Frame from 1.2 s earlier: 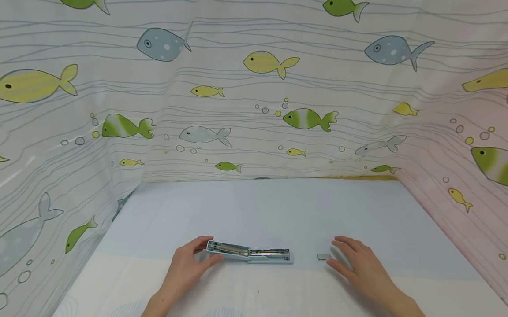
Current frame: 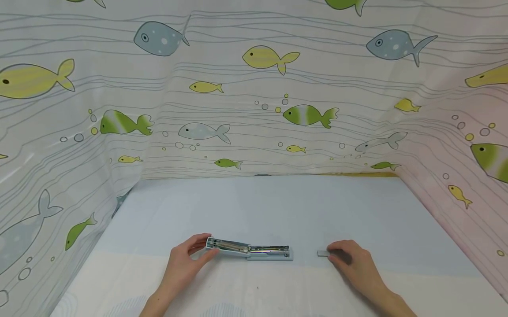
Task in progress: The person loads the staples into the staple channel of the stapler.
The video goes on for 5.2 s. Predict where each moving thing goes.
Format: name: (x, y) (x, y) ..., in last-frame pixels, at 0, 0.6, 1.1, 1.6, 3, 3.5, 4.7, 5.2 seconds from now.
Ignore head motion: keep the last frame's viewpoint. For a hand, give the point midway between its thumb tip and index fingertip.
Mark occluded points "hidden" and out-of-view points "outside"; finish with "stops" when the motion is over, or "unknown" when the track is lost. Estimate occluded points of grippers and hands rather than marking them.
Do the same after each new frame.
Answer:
small strip of staples: (323, 253) (322, 253) (322, 252) (320, 251) (314, 245) (311, 244) (301, 242) (298, 241)
right hand: (326, 255) (325, 256) (326, 255) (324, 256) (316, 248) (312, 247) (303, 245) (299, 244)

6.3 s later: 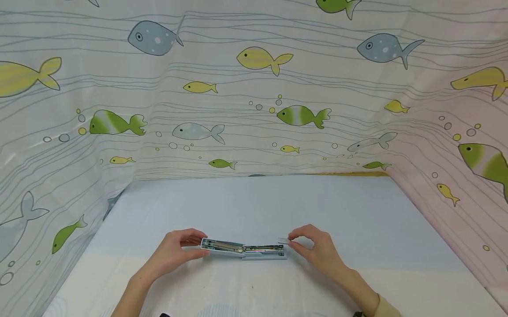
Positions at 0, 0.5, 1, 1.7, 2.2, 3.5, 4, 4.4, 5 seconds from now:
small strip of staples: (284, 241) (281, 241) (274, 244) (269, 245) (266, 245) (258, 248) stops
right hand: (285, 244) (281, 244) (276, 247) (270, 248) (267, 248) (258, 249) stops

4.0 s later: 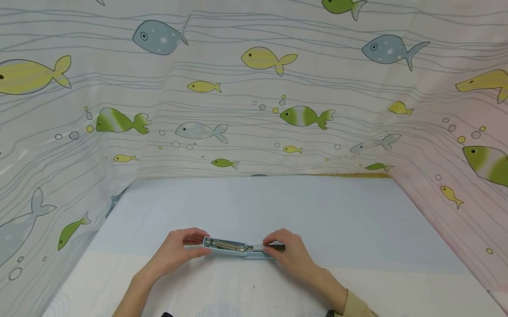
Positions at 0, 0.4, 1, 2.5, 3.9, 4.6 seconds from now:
right hand: (258, 249) (258, 249) (258, 249) (259, 249) (274, 251) (277, 252)

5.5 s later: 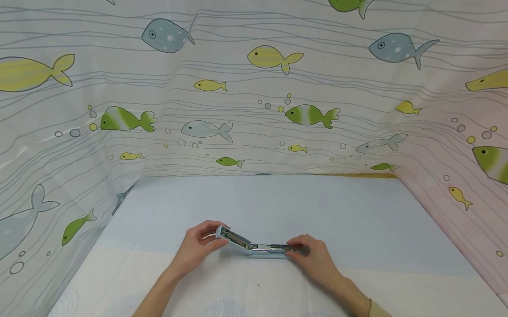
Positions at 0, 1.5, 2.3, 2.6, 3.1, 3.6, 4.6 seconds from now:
light blue stapler: (253, 246) (258, 244) (261, 244) (261, 244) (262, 244) (264, 244) (269, 244)
left hand: (221, 236) (238, 234) (244, 233) (247, 234) (249, 234) (254, 234) (266, 236)

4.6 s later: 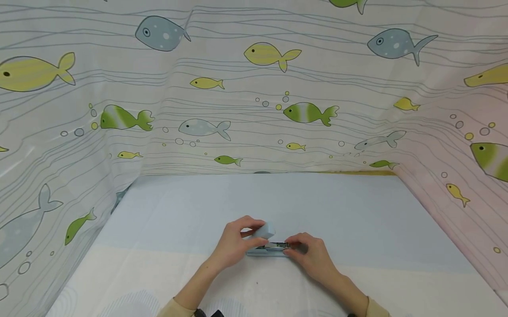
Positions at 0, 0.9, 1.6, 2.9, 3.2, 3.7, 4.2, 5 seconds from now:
left hand: (263, 235) (272, 239) (277, 243) (272, 244) (260, 245) (250, 246) stops

